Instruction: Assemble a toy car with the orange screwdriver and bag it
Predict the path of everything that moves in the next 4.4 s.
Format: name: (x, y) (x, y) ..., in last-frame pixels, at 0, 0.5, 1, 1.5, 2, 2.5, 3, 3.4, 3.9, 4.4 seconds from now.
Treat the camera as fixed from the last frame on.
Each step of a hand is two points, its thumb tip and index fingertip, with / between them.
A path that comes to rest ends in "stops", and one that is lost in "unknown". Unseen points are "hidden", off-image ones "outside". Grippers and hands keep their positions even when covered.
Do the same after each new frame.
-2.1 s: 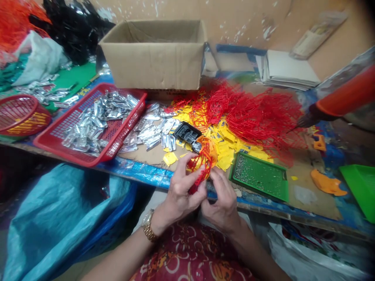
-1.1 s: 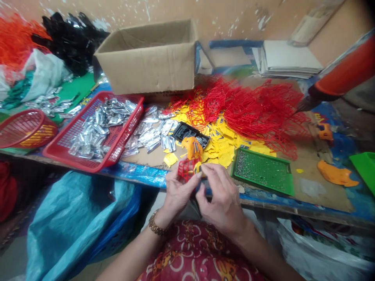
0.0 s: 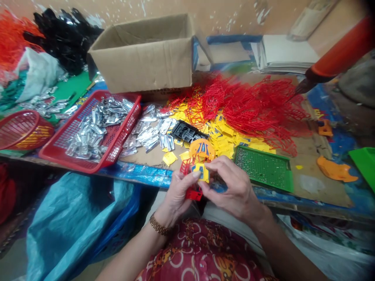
red, orange and yellow toy car body: (198, 167) (201, 167) (202, 169) (204, 167) (205, 169) (206, 170) (209, 171) stops
orange electric screwdriver: (341, 56) (341, 56) (341, 56) (341, 56) (341, 56) (341, 56) (341, 56) (341, 56) (341, 56) outside
left hand: (202, 172)/(203, 165) (203, 172)/(205, 168) (204, 174)/(208, 166) (203, 170)/(203, 160) (206, 176)/(206, 165) (209, 175)/(206, 166) (213, 181)/(210, 181) (215, 186)/(213, 177) (212, 179)/(207, 169) (214, 174)/(207, 180)
right hand: (204, 179)/(203, 170) (205, 179)/(207, 173) (205, 179)/(210, 175) (206, 182)/(208, 167) (217, 177)/(226, 155) (215, 177)/(220, 158) (214, 182)/(217, 164) (215, 187)/(217, 170) (339, 138)/(362, 123) (359, 62)/outside

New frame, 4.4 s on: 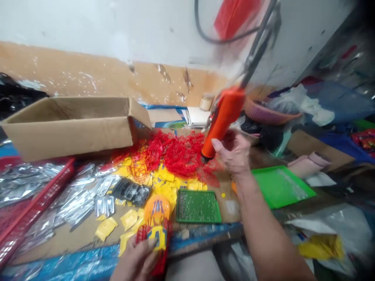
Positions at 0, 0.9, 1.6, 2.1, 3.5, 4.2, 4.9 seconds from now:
red, orange and yellow toy car body: (155, 230) (170, 227) stops
orange electric screwdriver: (222, 123) (268, 163) (261, 163) (264, 166) (266, 162) stops
left hand: (158, 234)/(155, 244) (175, 233)/(171, 234) (172, 235)/(165, 234) (172, 235)/(165, 234) (172, 235)/(169, 228) (171, 235)/(165, 231) (172, 235)/(170, 232)
right hand: (211, 140)/(217, 133) (233, 175)/(239, 163) (222, 177)/(226, 164) (225, 179)/(233, 166) (223, 179)/(231, 168) (223, 179)/(232, 168) (224, 178)/(231, 172)

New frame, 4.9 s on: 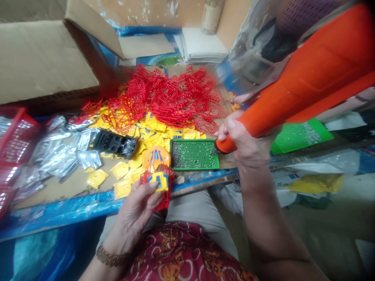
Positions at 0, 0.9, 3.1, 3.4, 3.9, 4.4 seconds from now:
red, orange and yellow toy car body: (157, 176) (158, 176) (163, 182) (165, 181) stops
orange electric screwdriver: (303, 86) (307, 88) hidden hidden (218, 162) (220, 167)
left hand: (161, 183)/(161, 181) (161, 183)/(157, 178) (169, 185)/(162, 186) (173, 184)/(167, 183) (175, 185)/(171, 183) (176, 185)/(170, 186)

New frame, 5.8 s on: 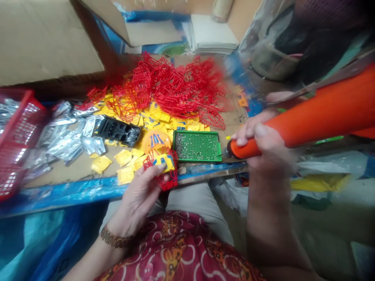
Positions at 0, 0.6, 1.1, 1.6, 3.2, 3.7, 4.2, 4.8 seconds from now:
red, orange and yellow toy car body: (161, 158) (159, 160) (159, 166) (169, 169) (164, 170) stops
orange electric screwdriver: (311, 121) (305, 113) (307, 112) (286, 137) hidden (235, 165) (239, 164) hidden
left hand: (168, 165)/(164, 158) (167, 166)/(163, 157) (166, 174)/(164, 156) (173, 175)/(175, 165) (172, 172)/(168, 165) (173, 170)/(169, 163) (169, 170)/(166, 165) (168, 174)/(169, 166)
right hand: (249, 124)/(259, 120) (235, 128)/(254, 121) (237, 130)/(251, 127) (261, 126)/(264, 135) unknown

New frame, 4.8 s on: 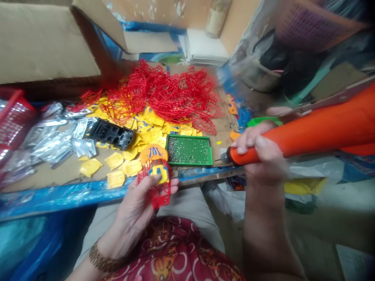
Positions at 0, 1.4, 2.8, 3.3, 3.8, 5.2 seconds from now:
red, orange and yellow toy car body: (156, 173) (156, 174) (146, 179) (146, 181) (150, 183) (146, 182)
left hand: (160, 178)/(161, 170) (159, 178)/(162, 170) (142, 175)/(154, 165) (144, 174)/(153, 167) (148, 176)/(157, 169) (148, 168)/(155, 170)

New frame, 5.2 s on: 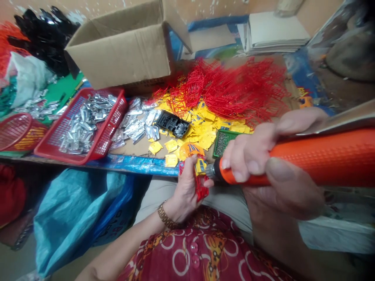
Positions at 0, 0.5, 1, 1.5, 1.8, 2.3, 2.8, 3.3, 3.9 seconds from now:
red, orange and yellow toy car body: (195, 166) (193, 166) (194, 166) (196, 167) (190, 160) (189, 162) (189, 160) (192, 164) (182, 167)
orange electric screwdriver: (302, 160) (304, 160) (307, 160) hidden (317, 129) (299, 128) (318, 110) (309, 115) (291, 100)
left hand: (199, 154)/(203, 158) (198, 154)/(203, 159) (197, 153)/(204, 160) (191, 154)/(204, 157) (195, 154)/(195, 153) (201, 154)/(196, 153) (178, 150)/(202, 147) (183, 156)/(200, 154) (181, 165)/(191, 156)

